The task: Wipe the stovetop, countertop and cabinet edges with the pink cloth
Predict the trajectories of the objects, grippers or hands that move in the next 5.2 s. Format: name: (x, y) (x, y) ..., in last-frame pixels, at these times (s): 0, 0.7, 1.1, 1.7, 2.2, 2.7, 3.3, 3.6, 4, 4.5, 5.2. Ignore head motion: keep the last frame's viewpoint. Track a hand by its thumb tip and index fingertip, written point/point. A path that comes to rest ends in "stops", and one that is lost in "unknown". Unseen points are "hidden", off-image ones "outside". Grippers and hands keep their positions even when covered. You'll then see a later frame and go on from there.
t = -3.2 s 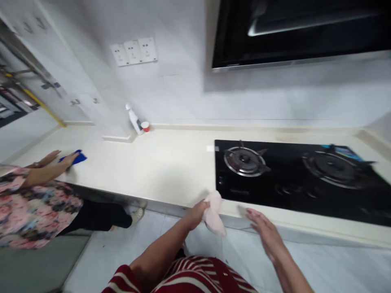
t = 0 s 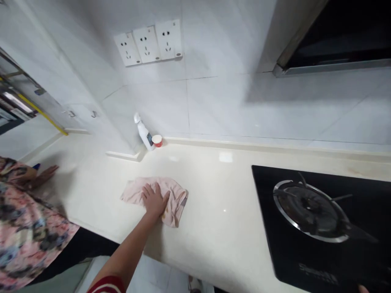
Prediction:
pink cloth: (158, 198) (206, 156) (241, 171) (256, 251) (277, 279) (259, 247) (213, 182) (188, 214) (174, 227) (260, 271) outside
left hand: (168, 192)/(156, 184) (216, 154)/(204, 146) (251, 176)/(250, 165) (272, 272)/(269, 252) (277, 255)/(273, 246) (271, 271)/(269, 234) (216, 188)/(213, 175) (188, 219)/(187, 204) (179, 233)/(176, 216) outside/(283, 279) outside

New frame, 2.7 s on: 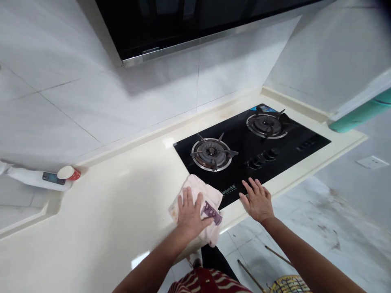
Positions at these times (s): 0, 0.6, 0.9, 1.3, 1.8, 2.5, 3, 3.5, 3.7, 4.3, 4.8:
pink cloth: (199, 208) (150, 183) (141, 229) (132, 254) (205, 224) (240, 198) (247, 184) (290, 165) (298, 160) (283, 174) (273, 160)
left hand: (210, 218)/(200, 193) (155, 186)/(148, 176) (142, 234)/(136, 220) (139, 256)/(130, 242) (219, 237)/(217, 217) (239, 217)/(242, 203) (205, 206)/(197, 198) unknown
right hand: (242, 194)/(243, 182) (233, 192)/(243, 182) (234, 191)/(243, 182) (234, 190)/(243, 182) (235, 187)/(241, 179) (235, 216)/(226, 196) (239, 186)/(233, 173) (289, 159)/(283, 152) (297, 151)/(291, 147) (289, 162)/(280, 156) (266, 153)/(259, 147)

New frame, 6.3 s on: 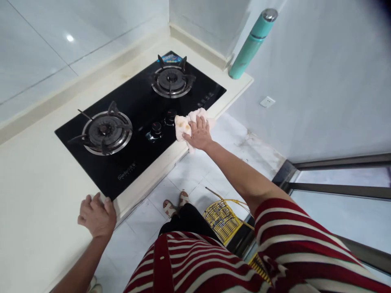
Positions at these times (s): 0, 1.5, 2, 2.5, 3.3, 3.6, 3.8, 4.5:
pink cloth: (192, 124) (230, 90) (227, 93) (224, 96) (171, 160) (156, 177) (158, 172) (179, 159)
right hand: (181, 134)/(189, 123) (226, 90)/(232, 95) unknown

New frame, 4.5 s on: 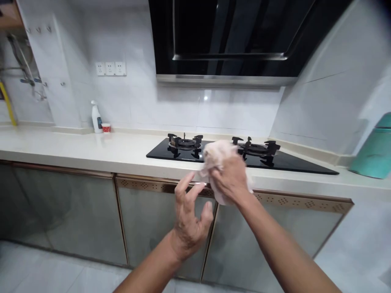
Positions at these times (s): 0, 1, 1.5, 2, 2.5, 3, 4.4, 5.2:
pink cloth: (220, 167) (134, 168) (194, 173) (212, 180) (203, 174) (333, 184) (188, 172) (231, 198)
left hand: (205, 202)/(204, 184) (146, 176)/(144, 157) (209, 187)/(207, 164) unknown
right hand: (212, 167)/(215, 156) (237, 170)/(235, 170) (237, 169)/(234, 170) (215, 166)/(213, 152) (189, 173)/(192, 160) (326, 162)/(326, 170) (175, 173)/(179, 161) (234, 200)/(227, 194)

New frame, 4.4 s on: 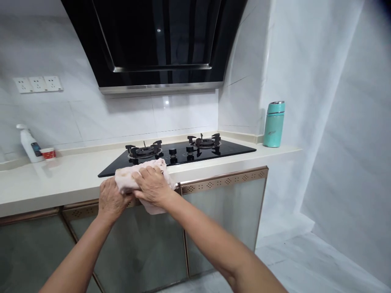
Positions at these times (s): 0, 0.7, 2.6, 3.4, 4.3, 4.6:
pink cloth: (145, 184) (193, 195) hidden (138, 213) (118, 216) (132, 221)
right hand: (131, 189)/(135, 175) (195, 196)/(188, 192) (194, 221)/(192, 214) (181, 226)/(180, 222) (179, 228)/(179, 224) (180, 224)/(178, 221)

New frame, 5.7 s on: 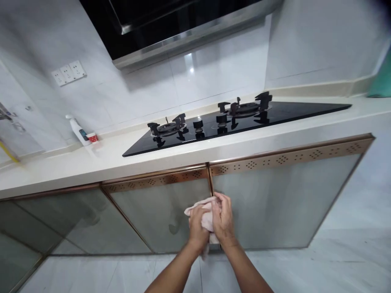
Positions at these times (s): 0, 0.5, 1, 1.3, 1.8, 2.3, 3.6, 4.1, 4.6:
pink cloth: (205, 218) (186, 237) (221, 176) (180, 157) (140, 168) (230, 148) (267, 138) (188, 157) (270, 141)
left hand: (211, 219)/(212, 210) (184, 223)/(191, 218) (175, 212)/(179, 209) (178, 214)/(182, 212) (144, 201)/(149, 197) (139, 155)/(144, 157) (135, 155)/(142, 155) stops
right hand: (216, 201)/(214, 193) (179, 233)/(185, 203) (214, 177)/(243, 146) (165, 156)/(173, 144) (129, 173)/(132, 161) (222, 142)/(225, 139) (259, 120)/(267, 127) (182, 166)/(183, 147) (257, 125)/(269, 124)

